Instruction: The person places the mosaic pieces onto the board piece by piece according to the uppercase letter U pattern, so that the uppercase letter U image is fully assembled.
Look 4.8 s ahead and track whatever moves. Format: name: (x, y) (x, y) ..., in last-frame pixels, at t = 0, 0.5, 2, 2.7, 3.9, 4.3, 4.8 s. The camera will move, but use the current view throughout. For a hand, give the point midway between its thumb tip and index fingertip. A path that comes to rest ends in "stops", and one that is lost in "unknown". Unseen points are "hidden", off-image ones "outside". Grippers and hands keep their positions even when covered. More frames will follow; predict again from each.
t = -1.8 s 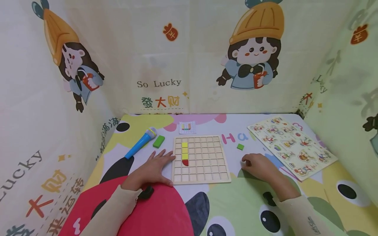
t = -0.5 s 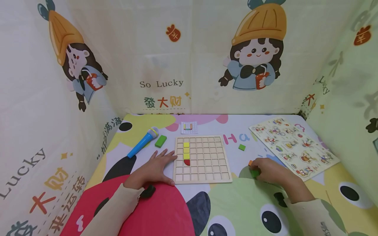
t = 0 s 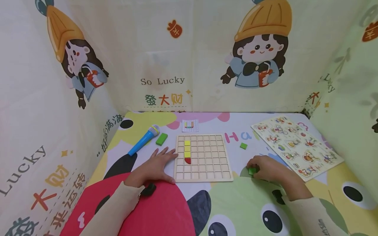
green square mosaic tile: (252, 170) (239, 163) (203, 161) (196, 160) stops
right hand: (251, 174) (239, 166) (203, 163) (196, 162) (195, 163) (206, 157) (226, 151)

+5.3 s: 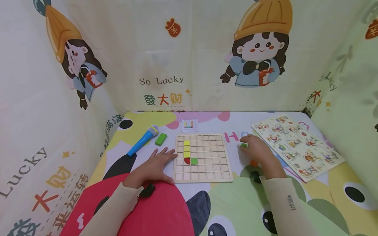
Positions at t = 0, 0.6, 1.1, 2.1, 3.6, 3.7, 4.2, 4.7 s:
green square mosaic tile: (244, 145) (244, 145) (243, 146) (230, 148) (204, 159) (202, 160) stops
right hand: (242, 146) (246, 148) (244, 149) (232, 150) (203, 162) stops

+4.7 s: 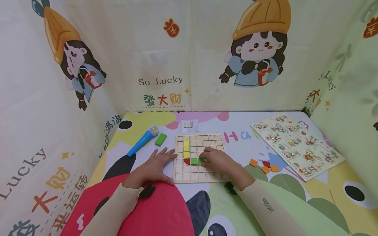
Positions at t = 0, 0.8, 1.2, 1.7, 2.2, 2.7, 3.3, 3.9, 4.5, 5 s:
red quarter-circle mosaic tile: (266, 163) (266, 163) hidden hidden hidden hidden (262, 159) (259, 154) (245, 159) (245, 159)
right hand: (201, 164) (212, 161) (234, 158) (257, 157) (266, 163) (262, 161) (262, 164) (257, 159) (246, 160) (245, 162)

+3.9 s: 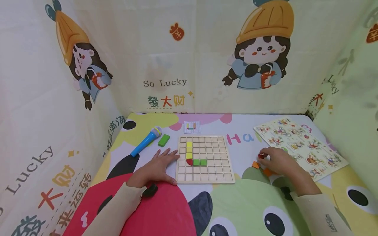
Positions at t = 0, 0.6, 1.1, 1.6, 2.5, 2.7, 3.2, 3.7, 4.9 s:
red quarter-circle mosaic tile: (262, 156) (247, 160) (247, 161) (243, 161) (232, 160) (229, 160) (221, 161) (214, 161) (211, 161)
right hand: (260, 161) (249, 162) (248, 164) (244, 164) (232, 164) (228, 164) (220, 165) (213, 165) (209, 166)

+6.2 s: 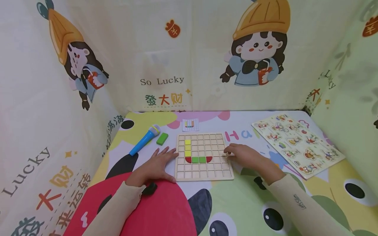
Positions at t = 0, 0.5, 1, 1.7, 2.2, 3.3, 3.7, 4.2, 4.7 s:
orange square mosaic tile: (255, 160) (255, 160) (255, 160) (253, 160) (251, 160) (236, 152) (228, 150) (219, 147) (213, 150)
right hand: (227, 159) (245, 157) (256, 159) (255, 162) (252, 163) (237, 154) (228, 152) (219, 151) (212, 153)

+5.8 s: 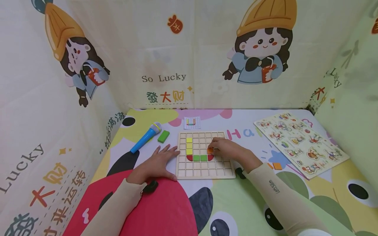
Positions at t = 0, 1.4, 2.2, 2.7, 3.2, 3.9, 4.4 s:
right hand: (210, 153) (221, 155) (240, 158) (252, 160) (263, 164) (269, 166) (268, 167)

